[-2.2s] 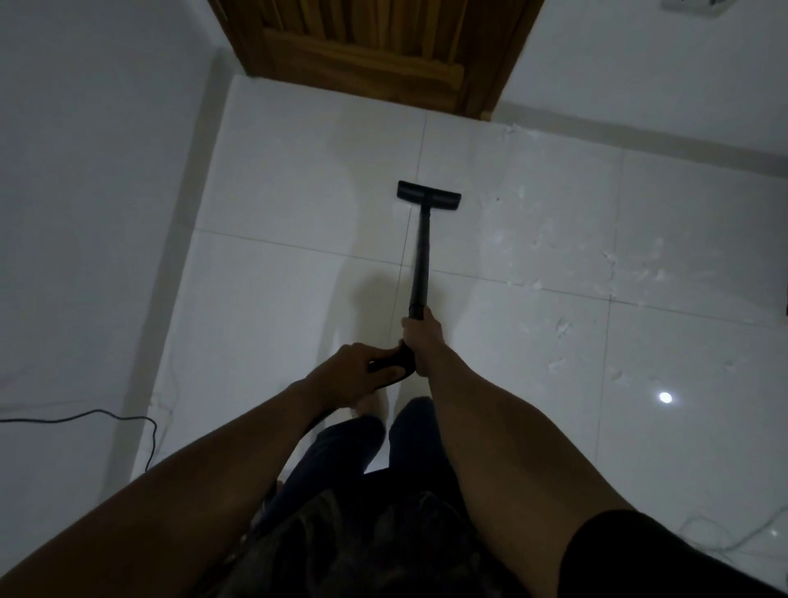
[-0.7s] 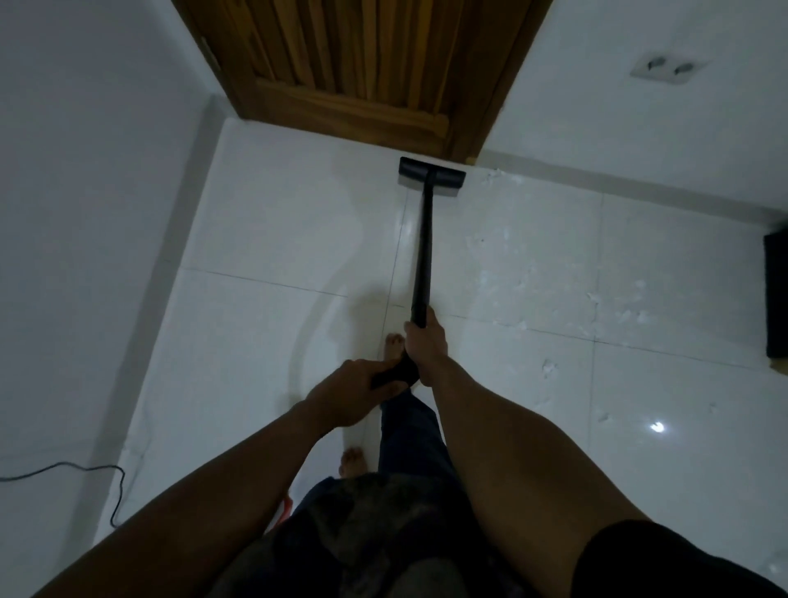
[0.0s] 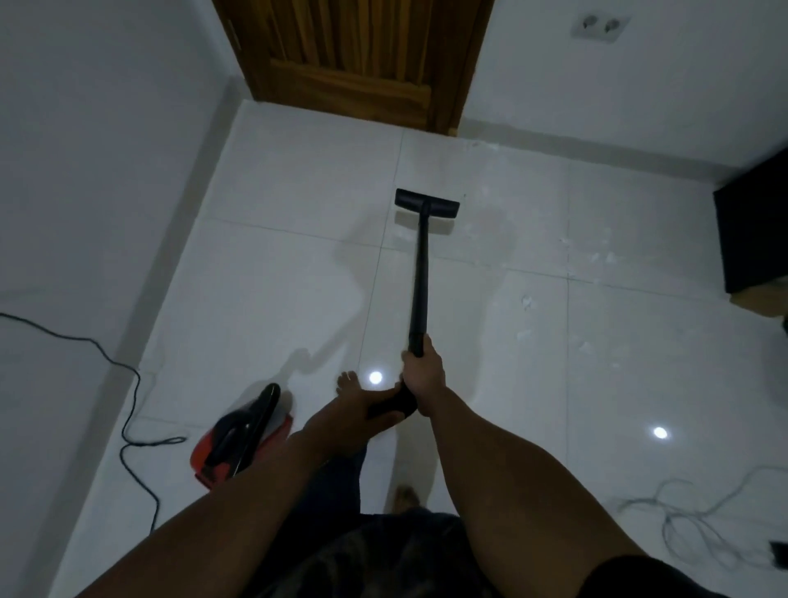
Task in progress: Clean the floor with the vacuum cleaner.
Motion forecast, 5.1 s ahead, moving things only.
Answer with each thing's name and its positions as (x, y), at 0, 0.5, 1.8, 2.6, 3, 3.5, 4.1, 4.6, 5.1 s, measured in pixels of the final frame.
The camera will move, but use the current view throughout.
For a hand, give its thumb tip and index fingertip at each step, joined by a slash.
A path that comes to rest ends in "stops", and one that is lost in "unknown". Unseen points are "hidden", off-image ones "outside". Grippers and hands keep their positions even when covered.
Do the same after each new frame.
black vacuum wand with floor nozzle: (421, 286) (450, 475) outside (547, 485) (535, 387) (528, 271) (526, 189) (509, 116) (496, 102)
left hand: (399, 411)/(401, 387) outside outside outside (562, 497)/(553, 486) (552, 345)/(543, 351) (535, 246)/(496, 251) (508, 152)/(505, 152) (504, 146)/(503, 151)
right hand: (400, 352)/(416, 335) (424, 540)/(437, 500) outside (532, 538)/(527, 515) (524, 436)/(520, 422) (516, 322)/(512, 314) (510, 238)/(513, 234) (492, 167)/(496, 166) (487, 154)/(488, 155)

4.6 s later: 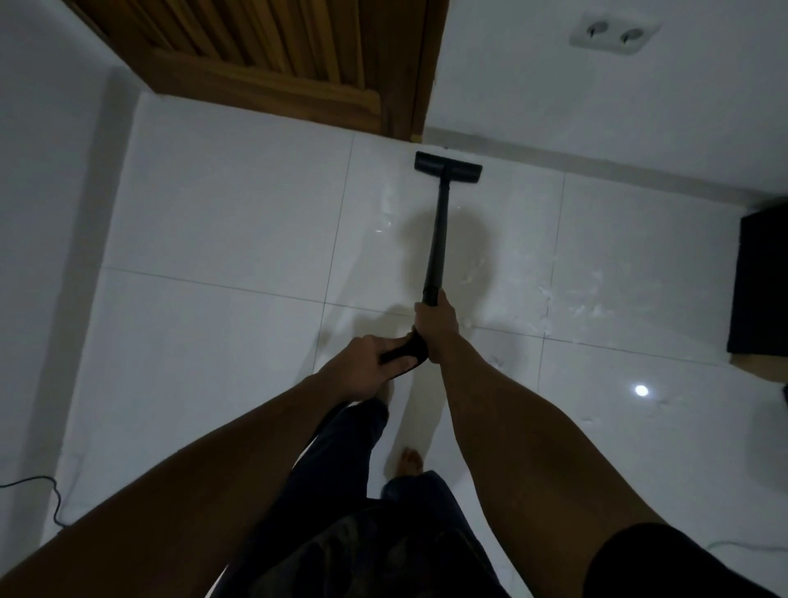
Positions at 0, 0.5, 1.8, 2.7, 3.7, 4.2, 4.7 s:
black vacuum wand with floor nozzle: (437, 249) (420, 227) (453, 365) outside outside outside outside
left hand: (414, 357)/(418, 336) (409, 346)/(415, 336) (444, 522)/(446, 520) outside outside outside outside
right hand: (417, 308)/(429, 290) (407, 298)/(417, 279) (430, 415)/(438, 384) outside outside outside outside

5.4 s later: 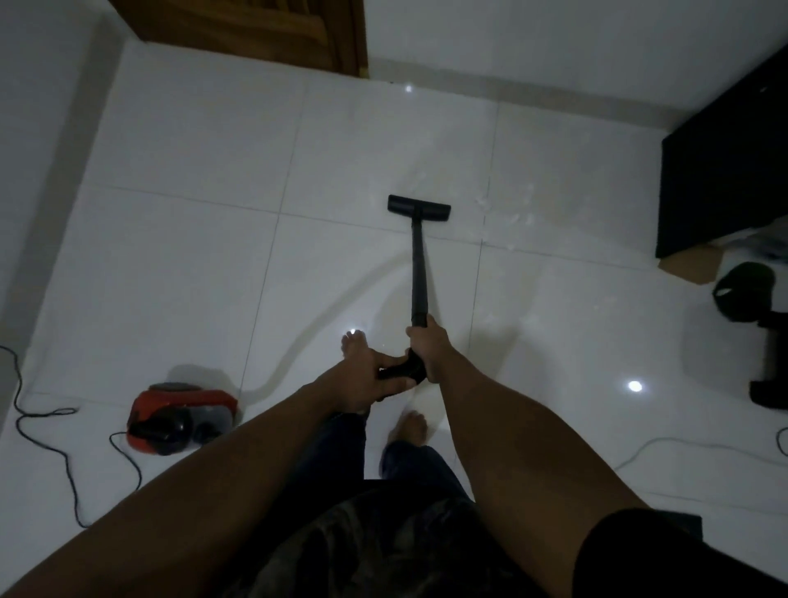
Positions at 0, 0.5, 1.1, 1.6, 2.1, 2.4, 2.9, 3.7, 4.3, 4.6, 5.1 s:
black vacuum wand with floor nozzle: (420, 274) (403, 170) (422, 66) (416, 50) (407, 91) (394, 193) (422, 357) outside outside (509, 595) (513, 478)
left hand: (415, 379)/(416, 384) (390, 248)/(393, 250) (419, 131)/(420, 134) (405, 109)/(407, 104) (383, 176)/(386, 176) (359, 295)/(370, 285) (396, 497)/(403, 477) outside outside outside outside
right hand: (408, 331)/(416, 317) (388, 237)/(396, 234) (414, 134)/(421, 132) (404, 115)/(417, 114) (389, 162)/(404, 163) (374, 257)/(395, 248) (401, 411)/(414, 384) outside outside outside/(490, 597) (499, 526)/(498, 504)

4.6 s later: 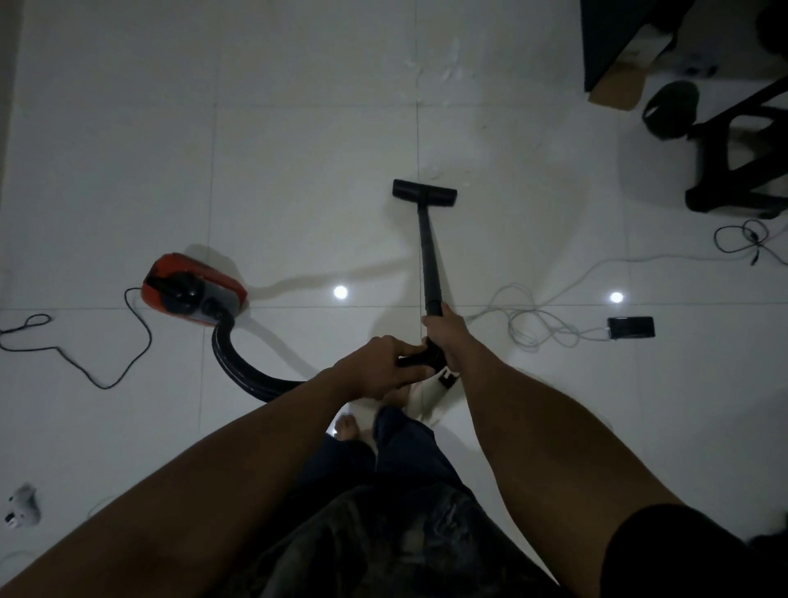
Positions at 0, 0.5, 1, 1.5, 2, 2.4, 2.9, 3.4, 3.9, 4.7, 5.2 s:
black vacuum wand with floor nozzle: (430, 264) (422, 173) (396, 64) outside outside outside outside outside outside (406, 189) (421, 292)
left hand: (430, 367)/(431, 355) (439, 255)/(435, 259) (399, 124)/(403, 132) (407, 14)/(409, 25) outside outside outside outside (432, 23)/(435, 21) (374, 293)/(386, 278) (394, 408)/(399, 398)
right hand: (426, 320)/(428, 307) (424, 239)/(426, 231) (397, 138)/(400, 135) (398, 47)/(406, 49) outside outside outside outside (426, 33)/(443, 26) (392, 260)/(405, 246) (406, 349)/(415, 333)

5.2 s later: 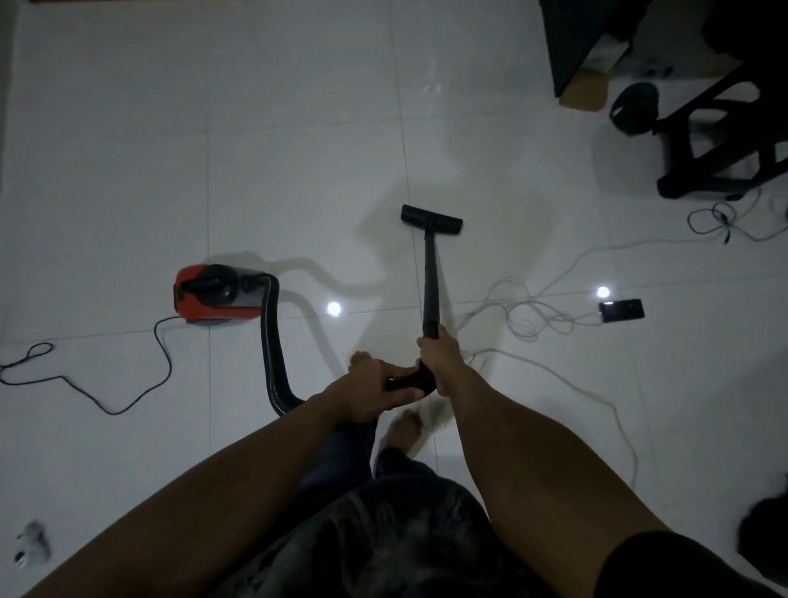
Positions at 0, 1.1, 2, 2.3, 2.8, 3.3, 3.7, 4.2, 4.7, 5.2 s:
black vacuum wand with floor nozzle: (431, 286) (475, 204) (498, 49) outside outside outside outside outside (551, 94) (530, 203)
left hand: (418, 393)/(420, 384) (481, 269)/(480, 266) (529, 90)/(524, 100) (519, 35)/(518, 44) outside outside outside (571, 45)/(551, 70) (557, 160)/(548, 164) (520, 277)/(518, 276)
right hand: (419, 343)/(425, 328) (466, 255)/(470, 252) (494, 115)/(491, 118) (486, 69)/(482, 72) outside outside outside (527, 73)/(532, 69) (530, 159)/(535, 153) (500, 264)/(500, 253)

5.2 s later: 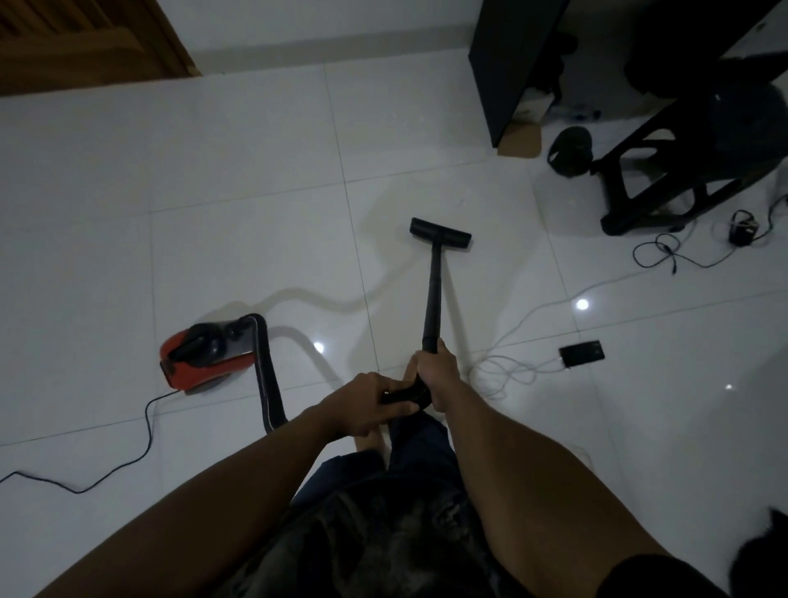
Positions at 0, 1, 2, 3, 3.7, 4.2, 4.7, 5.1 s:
black vacuum wand with floor nozzle: (433, 303) (476, 259) (469, 129) outside outside (459, 72) (513, 162) (548, 234)
left hand: (415, 401)/(420, 392) (477, 339)/(477, 334) (507, 178)/(500, 191) (450, 20)/(445, 30) (456, 20)/(449, 30) (475, 131)/(472, 133) (532, 228)/(521, 240) (575, 280)/(558, 273)
right hand: (415, 362)/(421, 344) (459, 313)/(463, 307) (473, 183)/(471, 178) (434, 49)/(438, 51) (437, 46)/(444, 44) (454, 138)/(463, 130) (499, 223)/(502, 215) (532, 286)/(531, 278)

